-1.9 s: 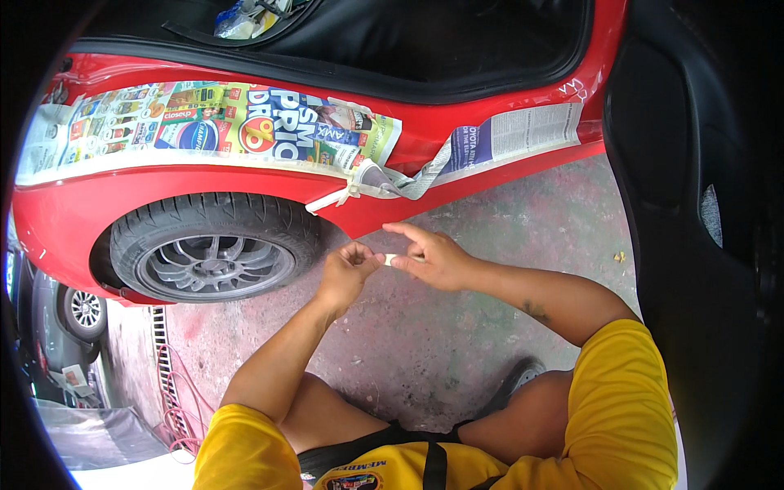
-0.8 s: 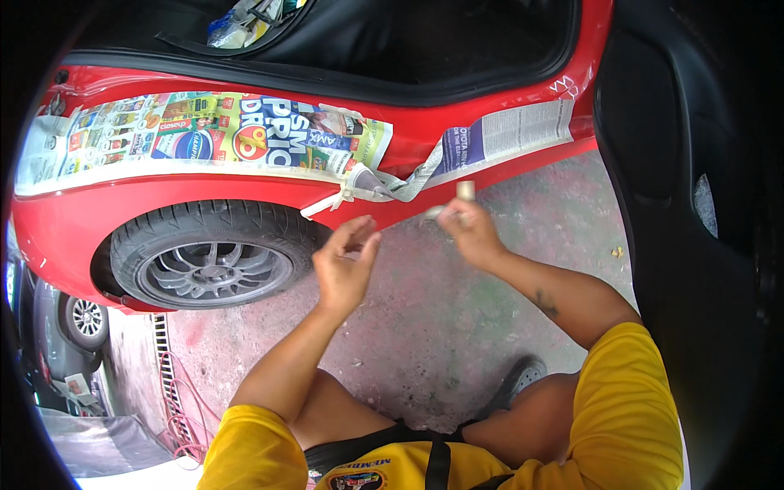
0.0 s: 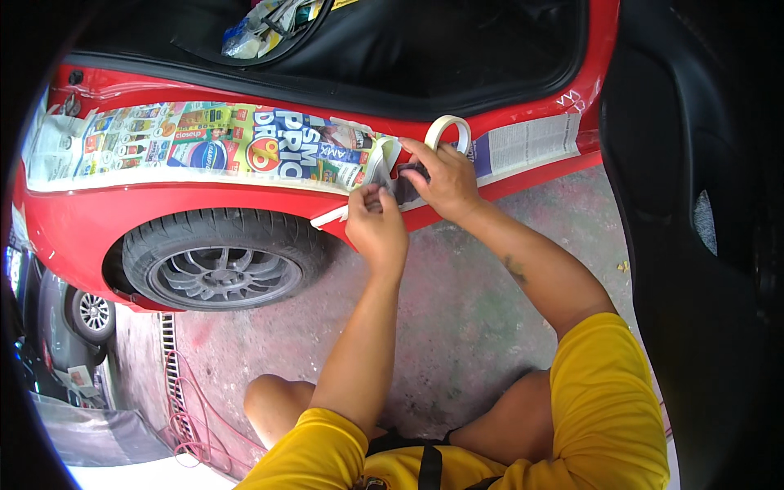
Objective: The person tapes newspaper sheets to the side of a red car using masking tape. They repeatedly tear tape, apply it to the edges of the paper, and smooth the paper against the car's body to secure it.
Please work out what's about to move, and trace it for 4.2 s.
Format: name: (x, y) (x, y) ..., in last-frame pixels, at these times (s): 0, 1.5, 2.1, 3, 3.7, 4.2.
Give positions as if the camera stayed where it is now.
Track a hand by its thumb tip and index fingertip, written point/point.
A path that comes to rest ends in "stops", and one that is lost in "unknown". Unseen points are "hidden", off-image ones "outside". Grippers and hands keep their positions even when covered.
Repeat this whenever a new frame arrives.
roll of masking tape: (448, 136) (435, 147) (422, 131) (422, 116) (463, 130) (420, 224)
left hand: (387, 190)/(373, 182) (403, 201)/(394, 186) (390, 197)/(379, 177) (394, 194)/(372, 175) (405, 241)/(387, 219) (419, 247)/(400, 215)
right hand: (411, 172)/(404, 141) (384, 183)/(392, 131) (389, 179)/(392, 166) (372, 161)/(388, 139) (419, 154)/(436, 123) (429, 253)/(426, 180)

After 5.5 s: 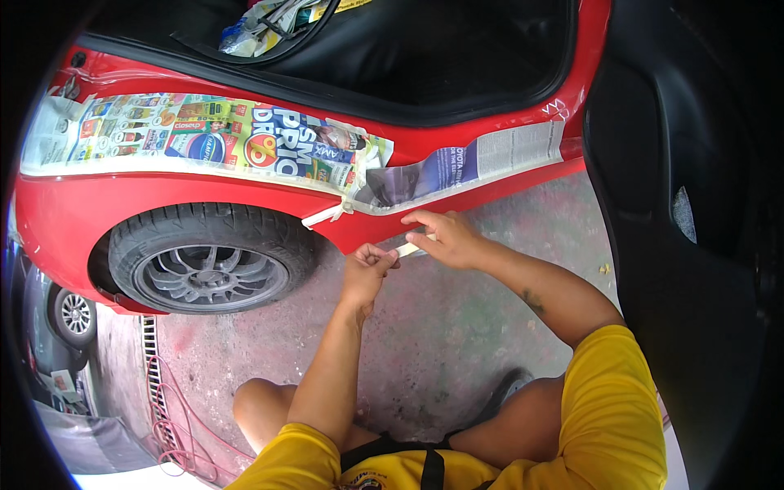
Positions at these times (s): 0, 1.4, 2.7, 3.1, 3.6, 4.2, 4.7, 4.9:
roll of masking tape: hidden (487, 149) (455, 135) (498, 162) (460, 211) (457, 232) (463, 238) (460, 241)
strip of masking tape: (409, 247) (418, 173) (393, 158) (403, 155) stops
left hand: (396, 251)/(387, 259) (403, 177)/(395, 180) (371, 163)/(363, 168) (415, 208)/(415, 170) (452, 233)/(442, 199) (451, 253)/(443, 233) (443, 242)/(441, 235) (445, 245)/(440, 240)
right hand: (414, 237)/(408, 223) (432, 170)/(440, 168) (400, 164)/(411, 151) (449, 175)/(460, 144) (459, 235)/(477, 172) (455, 255)/(457, 194) (459, 263)/(453, 203) (458, 262)/(453, 203)

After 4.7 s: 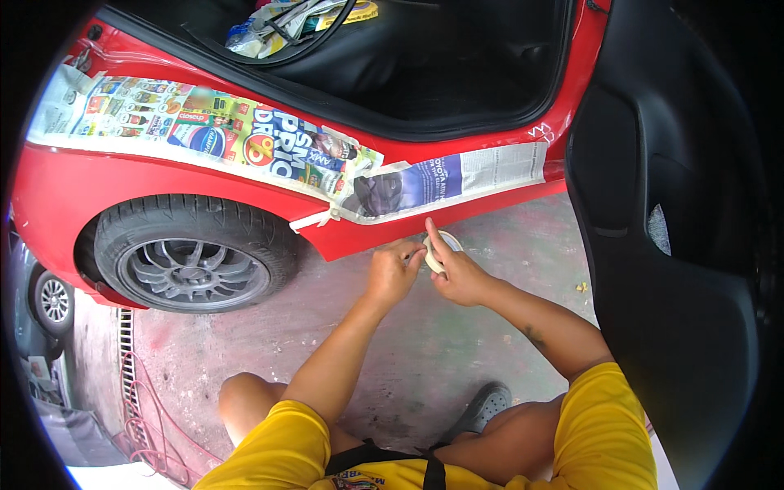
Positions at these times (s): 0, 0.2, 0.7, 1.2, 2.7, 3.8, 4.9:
roll of masking tape: (441, 251) (438, 254) (473, 230) (508, 205) (532, 164) (540, 171) (562, 206)
strip of masking tape: hidden hidden (438, 251) (461, 197) (482, 152) (477, 150) hidden
left hand: (421, 255)/(419, 248) (423, 258)/(418, 252) (425, 250)/(415, 253) (453, 202)/(446, 205) (470, 203)/(476, 159) (404, 212)/(413, 167) (417, 193)/(413, 159)
right hand: (436, 275)/(433, 217) (435, 274)/(432, 217) (448, 238)/(448, 226) (477, 183)/(470, 187) (482, 151)/(493, 156) (496, 148)/(510, 153) (532, 216)/(539, 175)

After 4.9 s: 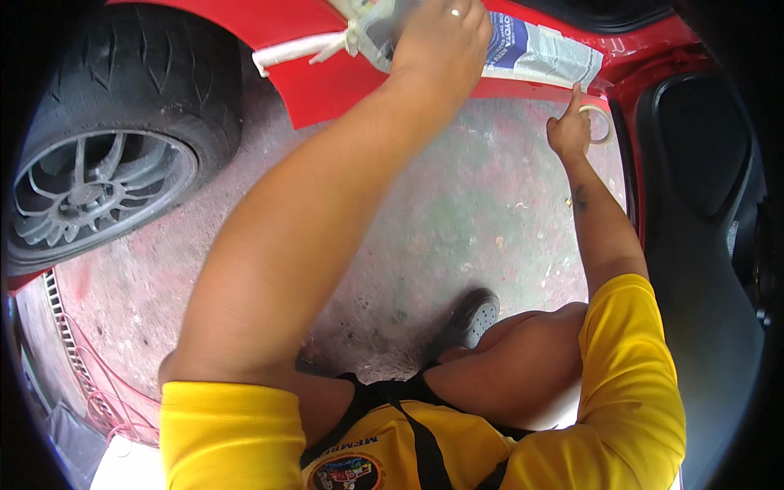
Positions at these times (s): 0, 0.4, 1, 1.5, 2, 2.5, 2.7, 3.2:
roll of masking tape: (594, 125) (641, 290) outside hidden hidden hidden hidden hidden
left hand: (469, 49)/(476, 5) (472, 94)/(473, 37) (158, 477)/(141, 438) unknown
right hand: (555, 119)/(579, 84) (450, 232)/(462, 215) outside unknown

